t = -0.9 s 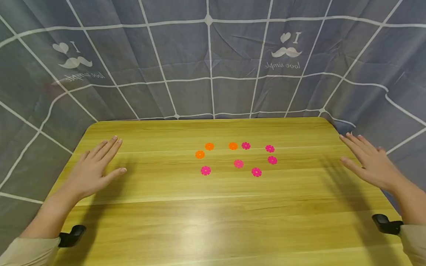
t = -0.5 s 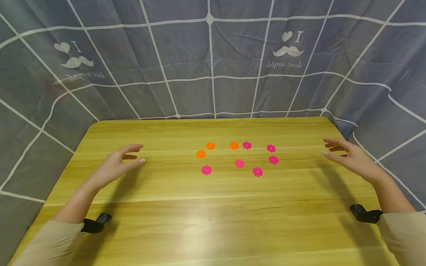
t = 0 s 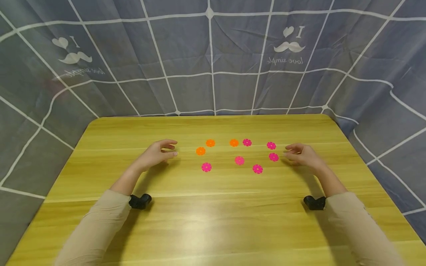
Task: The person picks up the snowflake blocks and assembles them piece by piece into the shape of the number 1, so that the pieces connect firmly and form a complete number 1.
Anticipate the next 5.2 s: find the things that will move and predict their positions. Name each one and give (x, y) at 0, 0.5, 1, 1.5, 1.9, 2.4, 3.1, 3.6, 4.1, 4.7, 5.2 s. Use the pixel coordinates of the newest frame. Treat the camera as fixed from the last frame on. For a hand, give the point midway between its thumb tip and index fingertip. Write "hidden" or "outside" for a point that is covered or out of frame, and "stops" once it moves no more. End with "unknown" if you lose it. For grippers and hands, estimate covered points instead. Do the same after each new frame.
orange snowflake block: (201, 151) (201, 151) (200, 150) (203, 152) (211, 152) (218, 156) (221, 161) (220, 165) (222, 163) (221, 168) (219, 173)
magenta snowflake block: (274, 157) (272, 156) (272, 156) (266, 156) (243, 150) (231, 150) (228, 155) (225, 159) (227, 157) (224, 162) (224, 166)
left hand: (175, 149) (197, 148) (199, 152) (202, 150) (210, 151) (218, 153) (219, 158) (219, 161) (220, 160) (219, 164) (221, 164)
right hand: (283, 152) (273, 155) (270, 157) (264, 155) (243, 150) (231, 151) (229, 157) (226, 161) (228, 157) (225, 161) (223, 164)

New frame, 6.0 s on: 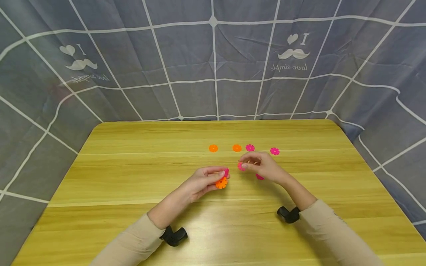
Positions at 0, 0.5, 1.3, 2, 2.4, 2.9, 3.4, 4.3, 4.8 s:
orange snowflake block: (221, 183) (221, 183) (222, 184) (223, 187) (223, 188) (221, 189) (222, 188) (223, 190) (223, 191)
magenta snowflake block: (225, 173) (223, 174) (223, 175) (225, 177) (225, 178) (225, 182) stops
magenta snowflake block: (260, 176) (260, 176) (260, 175) (238, 168) (231, 168) (229, 173) stops
left hand: (223, 171) (221, 172) (222, 175) (223, 177) (224, 177) (225, 180) (225, 178) (224, 176) (226, 174)
right hand: (239, 165) (256, 169) (257, 175) (235, 166) (228, 166) (226, 171) stops

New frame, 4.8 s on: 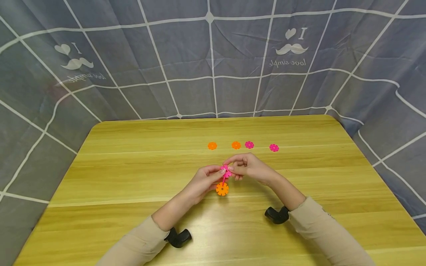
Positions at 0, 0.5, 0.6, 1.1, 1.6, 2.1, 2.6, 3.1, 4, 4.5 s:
magenta snowflake block: (274, 148) (274, 148) (274, 148) (274, 148) (274, 148) (273, 148) (272, 148) (260, 151) (235, 160) (231, 163)
right hand: (225, 168) (226, 168) (227, 168) (249, 155) (267, 145) (272, 146) (269, 149) (258, 147) (231, 157) (227, 161)

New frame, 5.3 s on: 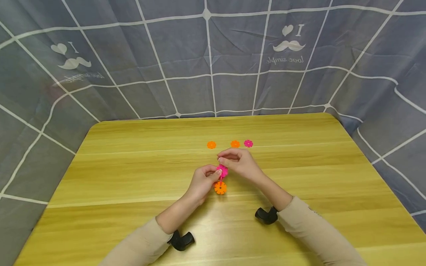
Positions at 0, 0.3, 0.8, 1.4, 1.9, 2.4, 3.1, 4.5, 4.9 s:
orange snowflake block: (220, 188) (219, 187) (220, 188) (220, 191) (221, 193) (218, 195) (216, 196) stops
magenta snowflake block: (221, 180) (220, 179) (220, 180) (221, 183) (222, 185) (220, 186) (217, 188) stops
light pink snowflake block: (241, 162) (241, 162) (241, 162) (241, 162) (241, 162) (241, 162) (241, 162) (231, 160) (229, 161)
right hand: (216, 158) (215, 158) (216, 159) (222, 160) (222, 162) (222, 164) (240, 157) (228, 157) (225, 158)

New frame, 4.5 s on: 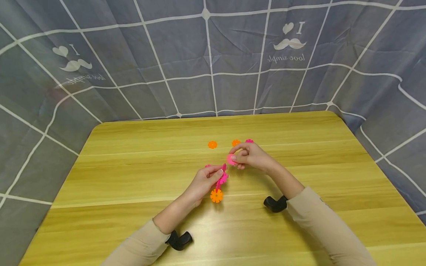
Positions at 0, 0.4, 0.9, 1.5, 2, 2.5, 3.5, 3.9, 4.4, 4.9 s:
orange snowflake block: (216, 196) (216, 197) (215, 198) (214, 198) (211, 196) (213, 197) (205, 198) (199, 197) (190, 195) (188, 194)
magenta snowflake block: (218, 187) (218, 188) (218, 189) (217, 190) (214, 188) (216, 189) (208, 190) (201, 189) (191, 187) (190, 186)
magenta snowflake block: (222, 177) (222, 179) (223, 180) (223, 182) (220, 179) (220, 180) (211, 181) (204, 180) (193, 178) (191, 177)
magenta snowflake block: (224, 168) (224, 169) (225, 170) (224, 172) (221, 171) (222, 172) (214, 174) (206, 173) (195, 171) (193, 170)
light pink snowflake block: (232, 160) (230, 161) (230, 163) (229, 165) (225, 163) (224, 163) (218, 166) (210, 165) (197, 163) (195, 162)
left hand: (222, 170) (223, 171) (223, 172) (223, 174) (221, 172) (220, 170) (215, 169) (206, 167) (193, 166) (191, 165)
right hand: (229, 157) (226, 158) (226, 160) (225, 162) (220, 161) (221, 160) (216, 162) (217, 161) (211, 161) (205, 165)

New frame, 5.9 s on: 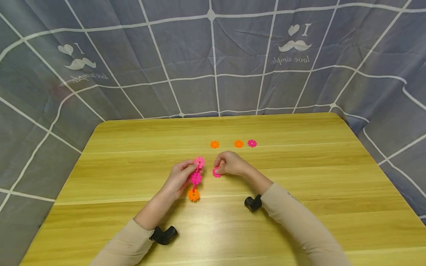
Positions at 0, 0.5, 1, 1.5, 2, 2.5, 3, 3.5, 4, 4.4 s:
orange snowflake block: (194, 195) (202, 198) (207, 199) (209, 200) (210, 198) (211, 197) (210, 200) stops
magenta snowflake block: (194, 187) (203, 190) (207, 190) (210, 191) (211, 189) (213, 188) (211, 191) (211, 193) (212, 193) (214, 191)
magenta snowflake block: (196, 178) (204, 181) (209, 181) (212, 183) (213, 180) (215, 179) (213, 182) (213, 184) (213, 184) (216, 180)
magenta snowflake block: (198, 170) (205, 173) (211, 173) (214, 174) (215, 172) (216, 171) (214, 174) (215, 176) (215, 175) (218, 172)
light pink snowflake block: (199, 162) (207, 165) (213, 166) (216, 166) (217, 164) (218, 162) (217, 165) (216, 168) (219, 166) (221, 164)
magenta snowflake block: (217, 172) (222, 158) (223, 156) (222, 155) (220, 154) (219, 155) (218, 158) (218, 160) (220, 158) (222, 156)
left hand: (196, 165) (205, 167) (210, 167) (214, 168) (214, 166) (214, 163) (212, 166) (213, 168) (215, 168) (217, 166)
right hand: (214, 171) (222, 158) (220, 154) (219, 154) (216, 151) (215, 150) (214, 154) (213, 157) (216, 155) (220, 154)

